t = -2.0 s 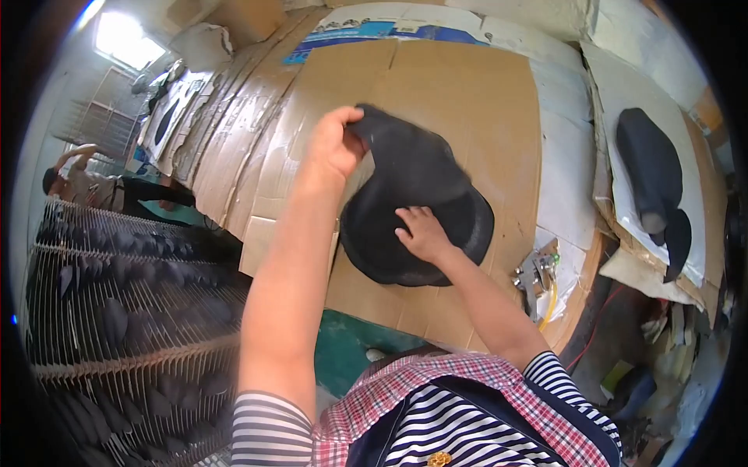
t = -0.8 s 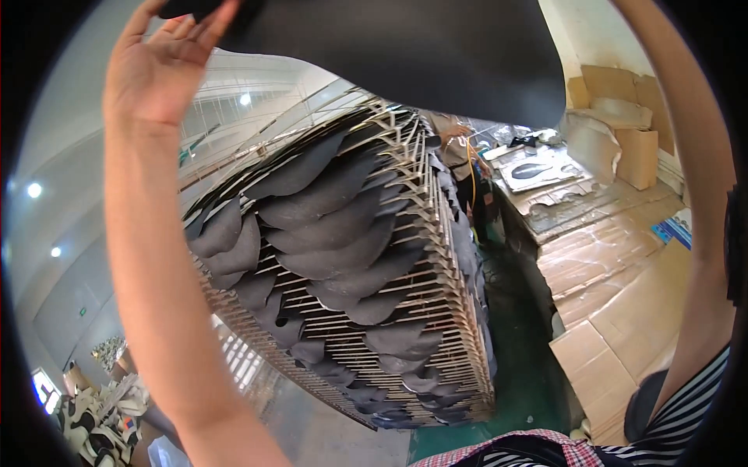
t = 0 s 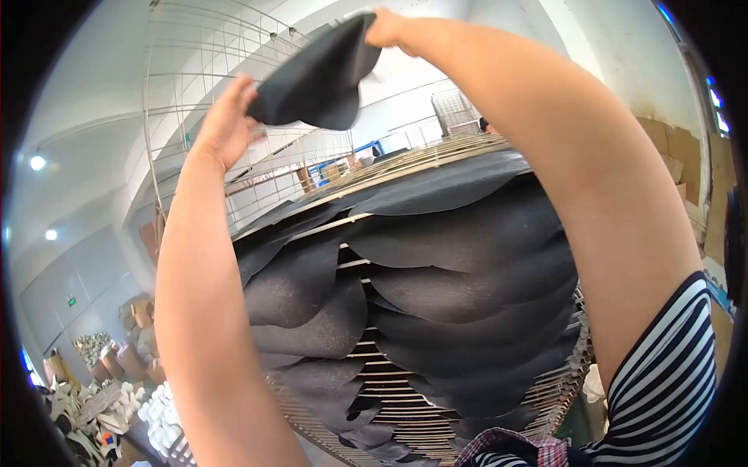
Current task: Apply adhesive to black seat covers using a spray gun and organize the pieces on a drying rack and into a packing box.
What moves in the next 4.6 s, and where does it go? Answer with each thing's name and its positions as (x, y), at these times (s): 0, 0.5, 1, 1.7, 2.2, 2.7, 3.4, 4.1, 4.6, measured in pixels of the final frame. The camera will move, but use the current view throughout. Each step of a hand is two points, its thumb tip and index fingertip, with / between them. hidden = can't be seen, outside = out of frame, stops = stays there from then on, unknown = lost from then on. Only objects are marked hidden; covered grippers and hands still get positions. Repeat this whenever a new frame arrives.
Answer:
left hand: (241, 77)/(251, 85) (182, 125)/(220, 76) (638, 411)/(638, 397) unknown
right hand: (362, 11)/(376, 3) (540, 63)/(500, 7) unknown

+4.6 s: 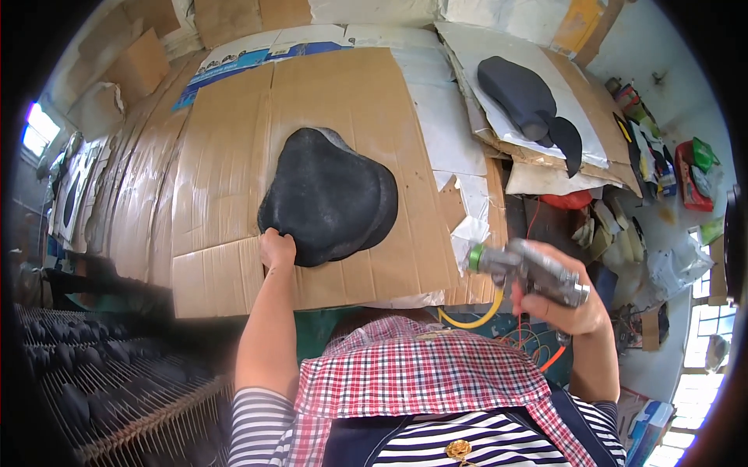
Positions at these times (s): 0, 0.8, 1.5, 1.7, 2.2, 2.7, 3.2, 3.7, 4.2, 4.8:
metal spray gun: (533, 270) (549, 265) (540, 255) (516, 272) (532, 305) (553, 312) (509, 262) (538, 274) (544, 313) (530, 329)
black seat cover: (324, 196) (323, 192) (337, 77) (316, 63) (125, 252) (136, 313) (136, 302) (147, 321) (155, 301) (170, 287)
left hand: (284, 238)/(277, 235) (287, 229)/(281, 224) (282, 38)/(277, 33) (238, 36)/(237, 31) (66, 272)/(70, 224) (82, 336)/(74, 294) (91, 330)/(89, 298) (96, 334)/(91, 301) (96, 319)/(97, 298) (108, 290)/(114, 273)
right hand: (527, 301)/(516, 248) (546, 293)/(534, 240) (537, 283)/(528, 236) (516, 304)/(503, 256) (527, 343)/(515, 277) (535, 348)/(545, 283) (483, 309)/(489, 246) (518, 325)/(522, 251) (529, 357)/(535, 297) (531, 360)/(530, 310)

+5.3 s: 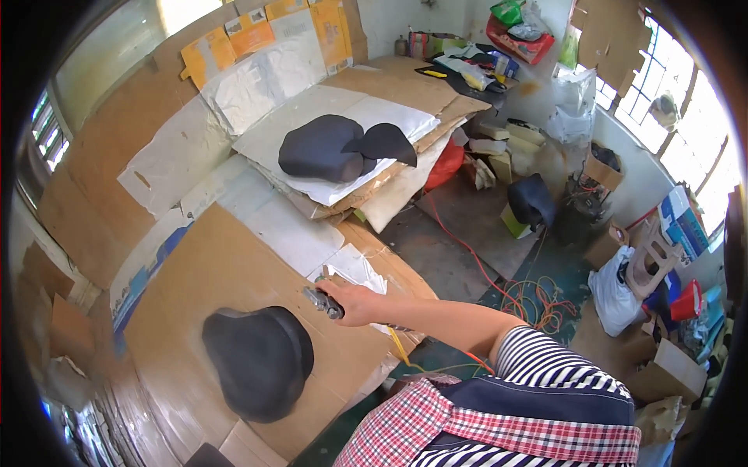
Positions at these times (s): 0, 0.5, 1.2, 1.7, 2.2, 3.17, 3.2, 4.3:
black seat cover: (208, 458) outside hidden hidden hidden hidden hidden hidden
black seat cover: (255, 362) (255, 362) (255, 362) (255, 362) (255, 362) (258, 362) (257, 361) (118, 325)
right hand: (335, 322)/(318, 289) (231, 458)/(229, 459) unknown

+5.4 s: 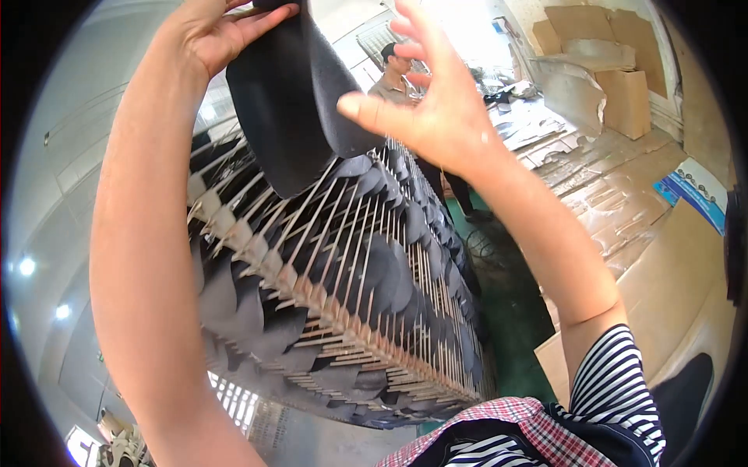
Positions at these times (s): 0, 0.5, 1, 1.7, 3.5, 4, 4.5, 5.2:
black seat cover: (292, 99) (342, 39) (274, 56) hidden hidden hidden hidden hidden
left hand: outside outside (197, 34)/(197, 41) (87, 102)/(83, 111) (167, 270)/(153, 183) (421, 414)/(409, 399) (286, 435)/(263, 420) (158, 189)/(154, 175)
right hand: (347, 93)/outside outside outside (316, 82)/(305, 71) unknown

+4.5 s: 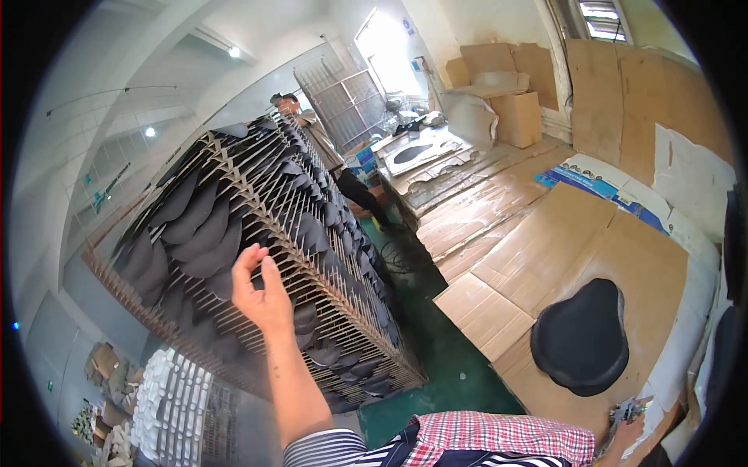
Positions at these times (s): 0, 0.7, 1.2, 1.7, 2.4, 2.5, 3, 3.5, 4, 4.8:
left hand: (266, 259)/(257, 247) (186, 158)/(179, 151) (166, 165)/(164, 167) (196, 138)/(190, 140) (177, 146)/(175, 141) (178, 146)/(177, 143) (174, 161)/(179, 150) (198, 146)/(190, 135) (189, 131)/(186, 143) (505, 331)/(505, 324)
right hand: (628, 424)/(643, 414) (595, 368)/(609, 351) (588, 389)/(602, 375) (585, 373)/(596, 357) (590, 385)/(602, 370) (586, 381)/(598, 366) (582, 371)/(591, 356) (583, 381)/(591, 369) (589, 395)/(597, 384) (602, 422)/(624, 404)

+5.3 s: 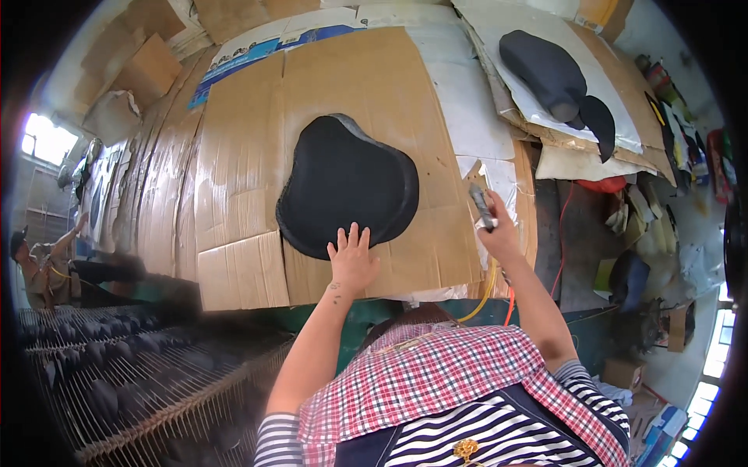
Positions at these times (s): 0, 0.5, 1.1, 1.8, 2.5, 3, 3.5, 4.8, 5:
metal spray gun: (482, 207) (519, 320) (522, 346) (523, 294) (556, 309) (575, 309) (576, 280) (532, 356) (489, 365)
black seat cover: (342, 189) (342, 189) (342, 189) (342, 189) (343, 188) (342, 188) (342, 187) (160, 301) (168, 321)
left hand: (373, 260)/(363, 230) (308, 298)/(306, 290) (288, 333)/(289, 326) (278, 322)/(278, 317) (296, 229)/(294, 221) (298, 229)/(298, 229) (303, 222)/(297, 221) (122, 303)/(124, 291) (126, 315)/(129, 299)
right hand: (478, 227)/(487, 197) (511, 345)/(515, 284) (502, 379)/(514, 318) (504, 331)/(517, 266) (545, 340)/(542, 277) (565, 342)/(565, 284) (567, 315)/(568, 254) (525, 394)/(529, 325) (484, 405)/(479, 335)

